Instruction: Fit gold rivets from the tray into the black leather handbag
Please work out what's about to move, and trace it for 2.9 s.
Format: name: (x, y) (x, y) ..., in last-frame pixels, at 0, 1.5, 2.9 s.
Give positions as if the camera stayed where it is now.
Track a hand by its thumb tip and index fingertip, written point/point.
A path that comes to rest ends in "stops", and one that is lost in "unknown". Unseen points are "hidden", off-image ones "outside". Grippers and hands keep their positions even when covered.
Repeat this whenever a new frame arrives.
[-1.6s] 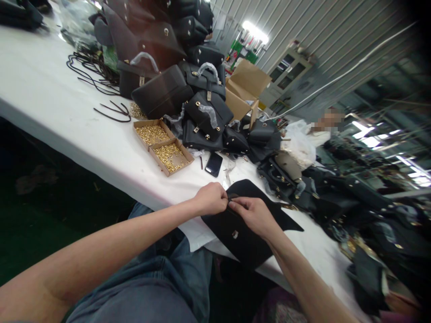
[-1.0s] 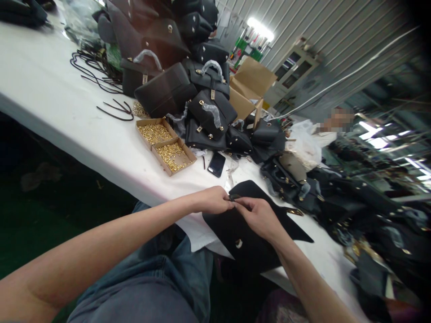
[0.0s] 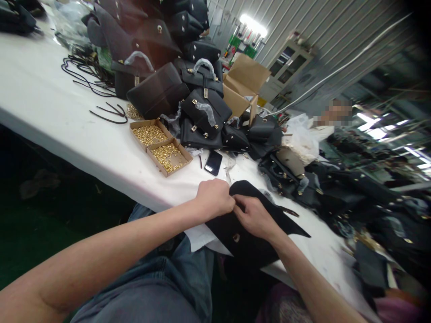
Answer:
left hand: (228, 198)/(224, 196) (228, 206)/(226, 205) (231, 206)/(231, 204)
right hand: (231, 203)/(234, 213) (237, 211)/(230, 209) (235, 213)/(235, 216)

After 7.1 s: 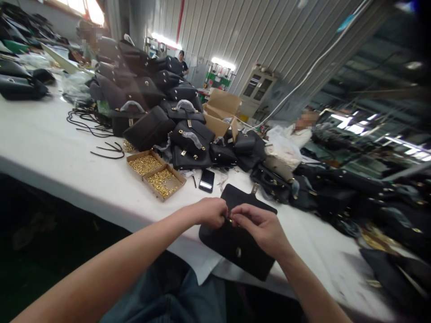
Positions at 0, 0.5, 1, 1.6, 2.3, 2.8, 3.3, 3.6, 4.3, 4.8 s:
right hand: (236, 215)/(233, 214) (232, 228)/(226, 229) (227, 224)/(224, 224) (230, 222)/(226, 223) (229, 222)/(225, 221) (229, 221)/(225, 223) (227, 221)/(224, 223) (226, 221)/(226, 220) (226, 223)/(224, 215) (227, 227)/(226, 221)

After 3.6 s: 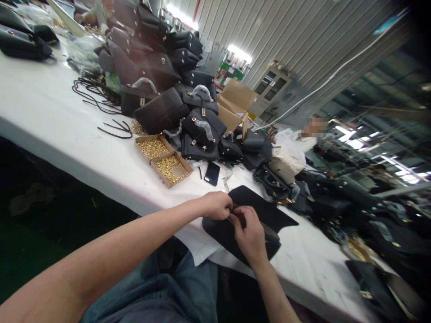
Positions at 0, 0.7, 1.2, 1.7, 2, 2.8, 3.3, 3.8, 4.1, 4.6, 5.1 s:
black leather handbag: (247, 227) (250, 232) (250, 236) (259, 236) (255, 237) (255, 243) (255, 244) (255, 247) (269, 256) (268, 247) (255, 236)
left hand: (228, 212)/(230, 213) (228, 216)/(226, 216) (232, 215)/(229, 219) (226, 212)/(226, 195) (218, 219)/(218, 208) (214, 234)/(218, 223) (212, 231)/(214, 223) (211, 228)/(214, 221) (216, 229)/(215, 220) (238, 274)/(230, 236) (240, 292)/(246, 262)
right hand: (235, 215)/(235, 213) (235, 216)/(232, 209) (235, 221)/(234, 215) (232, 219)/(229, 216) (233, 220)/(228, 217) (236, 223)/(230, 220) (236, 222)/(229, 221) (242, 240)/(236, 224) (257, 249)/(252, 242) (252, 225)/(254, 205) (261, 246)/(240, 235)

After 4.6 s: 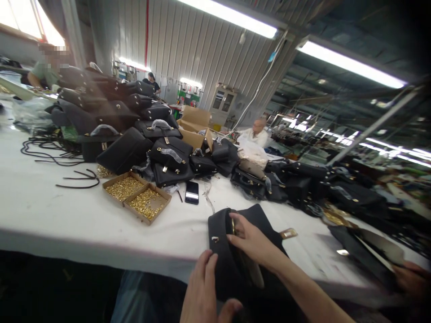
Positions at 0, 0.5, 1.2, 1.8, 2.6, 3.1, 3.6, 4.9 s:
black leather handbag: (248, 253) (235, 246) (238, 257) (232, 253) (234, 266) (232, 258) (224, 270) (228, 265)
left hand: (231, 296)/(213, 256) (238, 317)/(235, 278) (216, 281)/(212, 235) (210, 265)/(207, 234) (211, 252)/(194, 222) (203, 251)/(196, 231) unknown
right hand: (229, 235)/(228, 214) (241, 254)/(220, 251) (233, 238)/(235, 241) (225, 234)/(225, 237) (222, 243)/(225, 249) (220, 247)/(223, 252) (205, 239)/(211, 250) (207, 237)/(201, 240)

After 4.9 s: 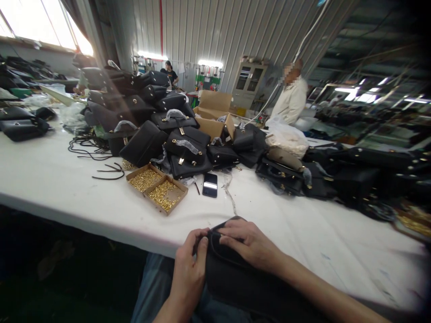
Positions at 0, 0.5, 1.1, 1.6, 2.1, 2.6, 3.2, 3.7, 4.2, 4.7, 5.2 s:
black leather handbag: (246, 274) (244, 255) (237, 268) (235, 260) (237, 260) (242, 258) (247, 260) (244, 264) (245, 253) (246, 252) (247, 256)
left hand: (206, 239)/(210, 235) (208, 242)/(211, 231) (203, 240)/(208, 230) (205, 249)/(206, 229) (207, 252)/(208, 227) (212, 251)/(208, 225) (217, 253)/(209, 226) (214, 246)/(213, 227) (220, 231)/(210, 215) (217, 225)/(216, 215) (220, 229)/(220, 218)
right hand: (222, 239)/(215, 240) (220, 229)/(214, 231) (216, 230)/(208, 229) (211, 228)/(203, 225) (213, 229)/(203, 227) (215, 230)/(207, 228) (218, 235)/(211, 233) (222, 226)/(218, 223) (221, 220)/(215, 217) (223, 221)/(216, 217) (222, 221)/(217, 224)

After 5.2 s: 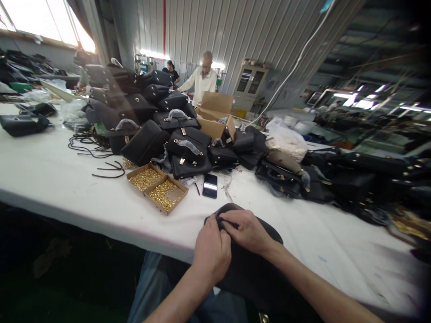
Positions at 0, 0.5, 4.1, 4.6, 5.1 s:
left hand: (221, 229)/(221, 219) (221, 225)/(214, 212) (227, 226)/(222, 215) unknown
right hand: (223, 221)/(218, 224) (224, 220)/(219, 217) (168, 206)/(164, 201) (163, 195)/(163, 196) (214, 192)/(209, 195)

